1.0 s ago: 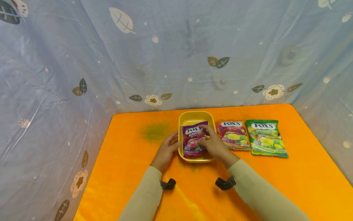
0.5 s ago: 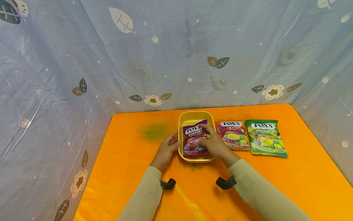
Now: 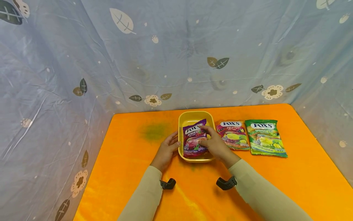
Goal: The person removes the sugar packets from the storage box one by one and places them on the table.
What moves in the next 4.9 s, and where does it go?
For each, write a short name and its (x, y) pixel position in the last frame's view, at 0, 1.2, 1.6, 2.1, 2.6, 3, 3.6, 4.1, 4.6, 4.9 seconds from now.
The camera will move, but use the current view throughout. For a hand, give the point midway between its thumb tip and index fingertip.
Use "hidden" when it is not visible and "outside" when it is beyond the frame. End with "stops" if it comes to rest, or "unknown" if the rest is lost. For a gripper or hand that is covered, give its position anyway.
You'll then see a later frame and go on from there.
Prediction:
purple Fox's Berries candy packet: (196, 139) (196, 136) (197, 136) (203, 135) (216, 136) (232, 139) (245, 153) (242, 161) (241, 167) (240, 168)
right hand: (201, 134) (204, 131) (206, 130) (213, 130) (227, 132) (245, 135) (258, 149) (255, 157) (253, 163) (253, 163)

